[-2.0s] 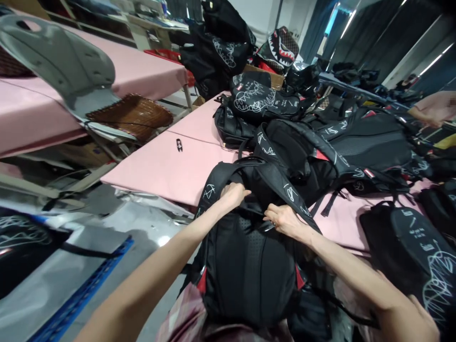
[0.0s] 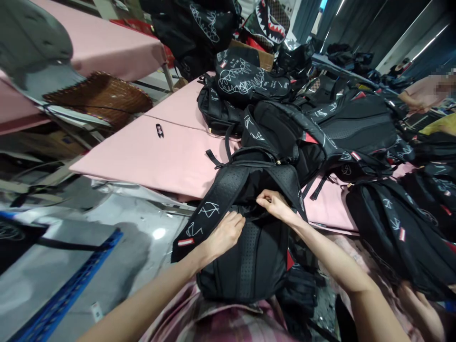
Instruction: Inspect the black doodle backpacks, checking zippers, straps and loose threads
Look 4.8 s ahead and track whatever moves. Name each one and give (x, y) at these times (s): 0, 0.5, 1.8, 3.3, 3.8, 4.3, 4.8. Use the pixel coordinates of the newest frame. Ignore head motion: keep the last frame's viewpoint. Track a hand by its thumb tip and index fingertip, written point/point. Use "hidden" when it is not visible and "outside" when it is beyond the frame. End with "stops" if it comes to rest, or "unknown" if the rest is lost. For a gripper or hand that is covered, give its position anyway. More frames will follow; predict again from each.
black doodle backpack: (244, 229) (245, 229) (247, 231) (250, 226) (251, 224) (250, 227) (247, 227)
small black thread snips: (259, 209) (259, 209) hidden hidden (281, 199) (281, 197) (270, 188)
left hand: (241, 225)/(245, 225) (243, 225)/(246, 226) (246, 203)/(247, 209) (254, 185)/(248, 196) (261, 191)/(260, 196) (257, 193)/(258, 197) (247, 193)/(251, 188)
right hand: (258, 204)/(257, 205) (260, 214)/(259, 211) (261, 209)/(260, 208) (280, 194)/(277, 192) (277, 201)/(275, 201) (276, 199)/(274, 199) (274, 187)/(268, 186)

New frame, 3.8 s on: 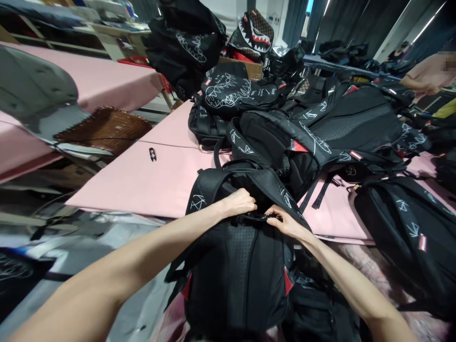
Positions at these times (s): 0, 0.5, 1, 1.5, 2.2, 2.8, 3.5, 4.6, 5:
black doodle backpack: (239, 249) (238, 253) (235, 253) (233, 253) (229, 256) (229, 256) (217, 259) (224, 236) (220, 234)
small black thread snips: (271, 217) (271, 214) (258, 204) (249, 201) hidden hidden (285, 183) hidden hidden
left hand: (251, 208)/(249, 213) (246, 211)/(248, 214) (236, 211)/(239, 205) (232, 212)/(234, 208) (230, 213)/(231, 211) (239, 205)/(239, 207) (170, 180)/(178, 181) unknown
right hand: (266, 219)/(265, 218) (265, 217)/(263, 217) (262, 203)/(256, 201) (250, 203)/(249, 204) unknown

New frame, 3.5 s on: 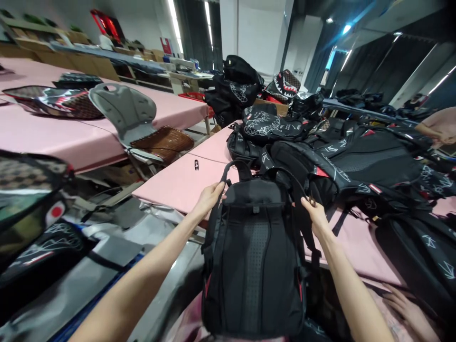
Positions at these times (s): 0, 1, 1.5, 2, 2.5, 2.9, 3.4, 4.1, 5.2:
black doodle backpack: (253, 255) (252, 241) (252, 237) hidden outside hidden hidden hidden hidden
black doodle backpack: (299, 171) (299, 171) (299, 171) (299, 171) (299, 171) (298, 180) (260, 190) (252, 185) (277, 172)
small black thread snips: (311, 201) hidden hidden hidden hidden (361, 274) (327, 253) (337, 226) hidden
right hand: (300, 201)/(299, 199) (301, 194)/(289, 202) (293, 217)/(291, 212) unknown

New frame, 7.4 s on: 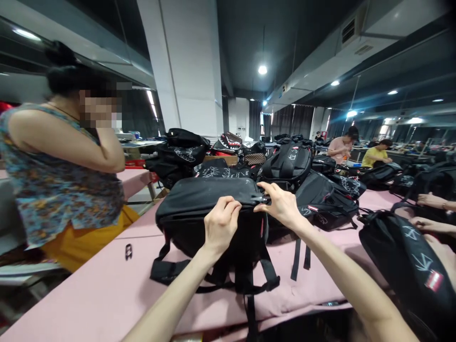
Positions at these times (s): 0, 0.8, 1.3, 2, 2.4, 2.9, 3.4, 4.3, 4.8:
black doodle backpack: (212, 219) (210, 222) (210, 225) (211, 295) (203, 322) (203, 323) (202, 330) (206, 336) (207, 332)
small black thread snips: (261, 199) (268, 198) (272, 197) (282, 325) outside outside outside outside outside
left hand: (238, 206)/(241, 207) (236, 208)/(240, 213) (207, 204)/(220, 236) outside/(167, 336) outside outside outside outside outside
right hand: (255, 205)/(257, 189) (253, 200)/(253, 203) (260, 200)/(263, 192) (267, 324)/(270, 307) outside outside outside outside outside

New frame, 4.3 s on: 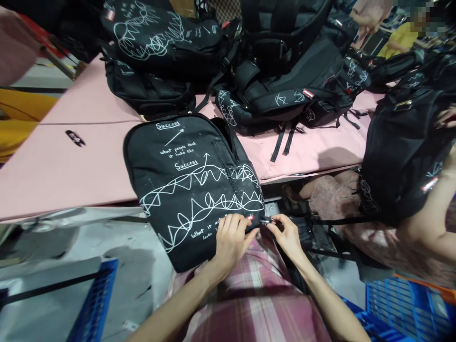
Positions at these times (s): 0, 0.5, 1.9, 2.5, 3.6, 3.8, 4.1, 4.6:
small black thread snips: (269, 222) (262, 222) (262, 223) (262, 223) (263, 230) (265, 229) (269, 229) (263, 225)
left hand: (255, 227)/(249, 226) (251, 224)/(252, 227) (252, 225)/(253, 230) (251, 226)/(253, 229) (255, 226)/(256, 230) (258, 231)/(260, 236) (255, 214)/(259, 213) (258, 211)/(255, 219)
right hand: (269, 224)/(270, 221) (266, 224)/(264, 223) (264, 224)/(264, 222) (264, 226)/(265, 223) (267, 233)/(266, 231) (271, 230)/(268, 231) (268, 230)/(268, 227) (262, 227)/(266, 228)

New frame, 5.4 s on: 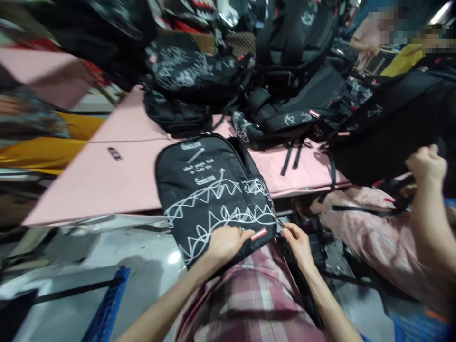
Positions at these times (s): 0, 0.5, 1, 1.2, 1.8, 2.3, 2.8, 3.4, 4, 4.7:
black doodle backpack: (214, 201) (220, 212) (208, 203) stops
small black thread snips: (282, 229) (272, 222) (268, 240) (267, 243) (261, 243) (259, 243) (256, 243) (241, 246) (257, 247) (253, 247)
left hand: (257, 233)/(250, 246) (241, 236)/(244, 250) (222, 254)/(223, 264) (221, 258)/(224, 267) (222, 257)/(225, 265) (223, 256)/(225, 266) stops
right hand: (283, 230)/(281, 229) (271, 229)/(271, 225) (265, 243)/(262, 235) (265, 244)/(263, 244) (260, 243)/(259, 245) (260, 242)/(259, 243) (257, 243)/(257, 245) (239, 245)/(243, 247) (263, 248)/(261, 245) (256, 251)/(254, 248)

